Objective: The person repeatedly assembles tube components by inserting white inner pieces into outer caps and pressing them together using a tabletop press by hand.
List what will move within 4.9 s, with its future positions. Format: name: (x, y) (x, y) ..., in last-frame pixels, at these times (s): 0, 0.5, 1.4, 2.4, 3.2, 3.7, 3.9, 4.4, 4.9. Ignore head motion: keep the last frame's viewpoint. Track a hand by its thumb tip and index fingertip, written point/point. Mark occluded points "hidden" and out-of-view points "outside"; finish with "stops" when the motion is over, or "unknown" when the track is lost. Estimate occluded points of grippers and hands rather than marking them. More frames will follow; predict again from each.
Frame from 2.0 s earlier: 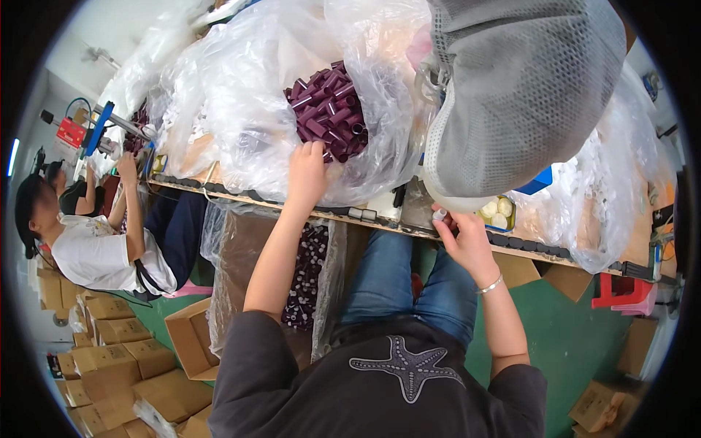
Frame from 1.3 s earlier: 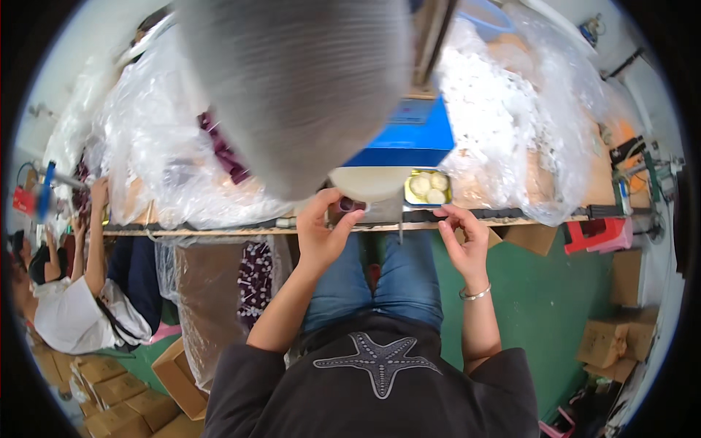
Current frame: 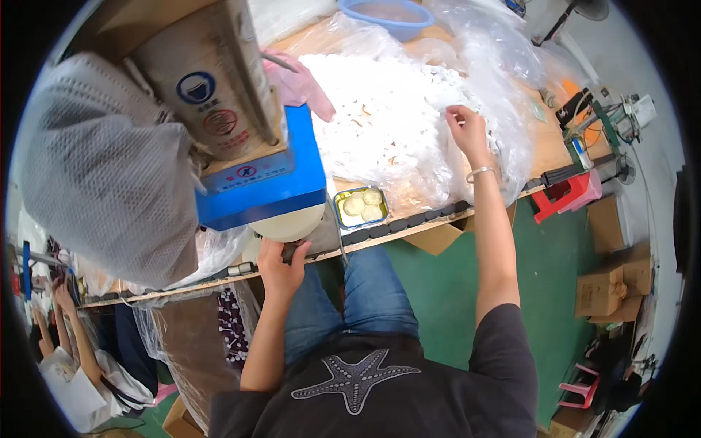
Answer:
purple tube cap: (289, 252) (287, 253) (286, 251) (293, 248) (293, 249) (297, 243) (299, 241) (240, 310) hidden
white inner piece: hidden hidden hidden (343, 205) (302, 237) (300, 237) (299, 237) (245, 303) hidden
left hand: (304, 244)/(295, 234) (300, 245)/(290, 234) (302, 243)/(292, 231) (310, 243)/(299, 231) (303, 243)/(298, 228) (293, 262)/(271, 244) (309, 249)/(292, 232) (247, 316)/(241, 304) (201, 238)/(203, 220)
right hand: (450, 114)/(449, 110) (387, 111)/(402, 91) (482, 155)/(476, 150) (348, 209)/(348, 209) (303, 242)/(303, 229) (370, 267)/(368, 238) (397, 229)/(399, 212) (417, 156)/(410, 150) (325, 221)/(325, 211)

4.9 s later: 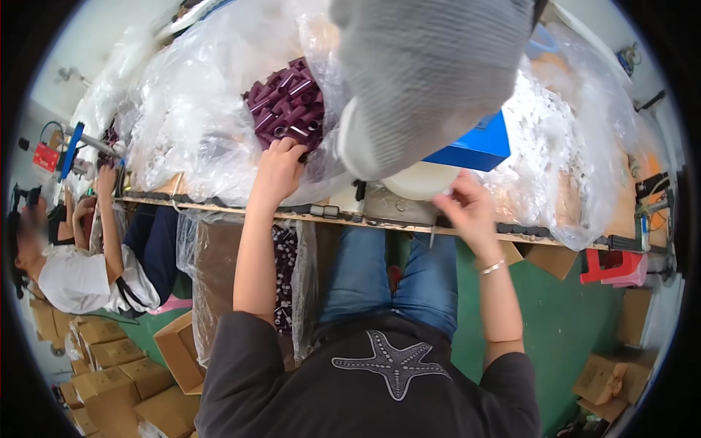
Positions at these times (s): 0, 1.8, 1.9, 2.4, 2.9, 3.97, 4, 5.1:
purple tube cap: hidden (381, 198) (385, 206) (393, 208) (391, 209) (405, 206) (405, 206) hidden
white inner piece: (446, 192) (406, 205) hidden hidden hidden hidden hidden hidden
white inner piece: hidden (566, 180) (563, 179) (567, 178) (467, 195) hidden hidden hidden
left hand: (293, 165)/(303, 149) (388, 206)/(382, 184) (399, 209)/(397, 188) (410, 209)/(405, 192) (407, 211)/(405, 194) (393, 221)/(386, 193) (389, 222)/(381, 195) (268, 218)/(264, 206)
right hand: (435, 196)/(438, 186) (566, 184)/(568, 176) (562, 185)/(564, 176) (562, 179)/(565, 172) (471, 201)/(470, 193) (450, 232)/(464, 203) (458, 234)/(470, 208) (521, 160)/(526, 158)

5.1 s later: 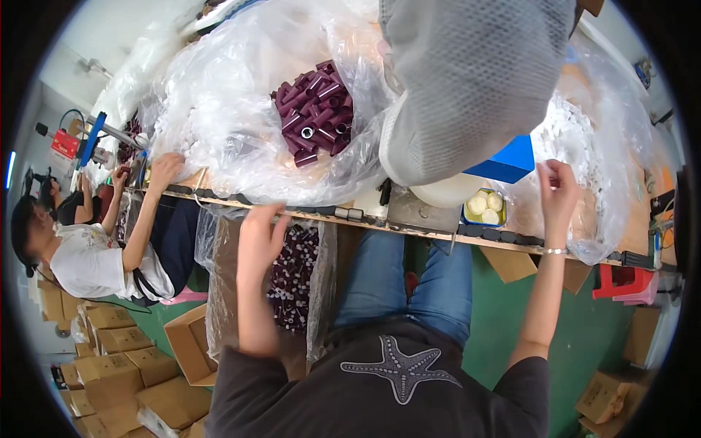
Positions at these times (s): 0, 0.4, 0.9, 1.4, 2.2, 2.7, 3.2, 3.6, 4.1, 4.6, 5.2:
purple tube cap: (306, 160) (305, 162) (358, 202) (399, 201) (405, 215) (404, 216) (408, 217) (409, 215) (408, 215) (410, 211) (413, 206)
white inner piece: hidden hidden hidden hidden hidden (578, 175) (487, 198) (487, 190) (423, 208) hidden hidden
left hand: (287, 219)/(283, 207) (307, 172)/(304, 157) (365, 211)/(363, 189) (411, 212)/(404, 190) (420, 213)/(416, 202) (418, 214)/(415, 200) (421, 215)/(418, 201) (423, 215)/(418, 203) (421, 217)/(418, 198) (400, 229)/(393, 203) (425, 205)/(424, 193)
right hand: (537, 169)/(542, 168) (417, 216)/(426, 210) (417, 215)/(424, 206) (419, 222)/(431, 214) (518, 228)/(522, 223) (574, 183)/(582, 177) (491, 205)/(492, 199) (490, 190)/(489, 180) (421, 212)/(427, 205) (487, 253)/(494, 233) (520, 173)/(518, 171)

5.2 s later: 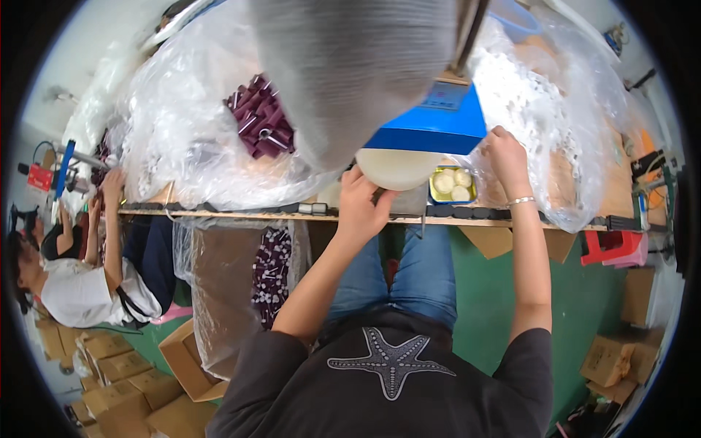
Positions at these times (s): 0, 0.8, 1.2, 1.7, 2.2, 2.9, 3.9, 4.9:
purple tube cap: hidden (268, 150) (283, 178) (383, 225) (367, 206) (374, 207) (378, 203) hidden
white inner piece: hidden hidden hidden hidden hidden (563, 157) (397, 196) hidden
left hand: (391, 192)/(389, 179) (272, 152)/(263, 144) (284, 189)/(273, 175) (375, 230)/(382, 209) (381, 205)/(377, 194) (388, 205)/(385, 195) (391, 204)/(389, 188) (368, 224)/(356, 197)
right hand: (490, 150)/(487, 148) (395, 197)/(394, 192) (392, 202)/(395, 193) (385, 245)/(392, 216) (530, 186)/(535, 180) (559, 160)/(562, 155) (404, 190)/(405, 170) (459, 242)/(465, 213)

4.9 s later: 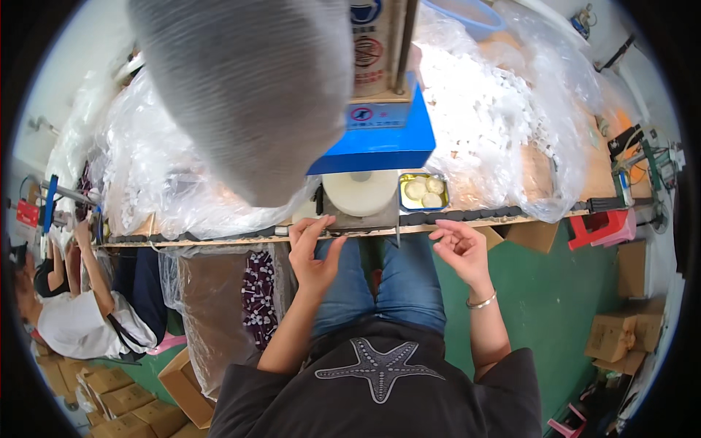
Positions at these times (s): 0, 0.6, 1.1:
left hand: (343, 239)/(328, 214) (356, 212)/(349, 200) (234, 259)/(217, 253)
right hand: (435, 246)/(438, 217) (456, 149)/(457, 147) (415, 190)/(416, 182)

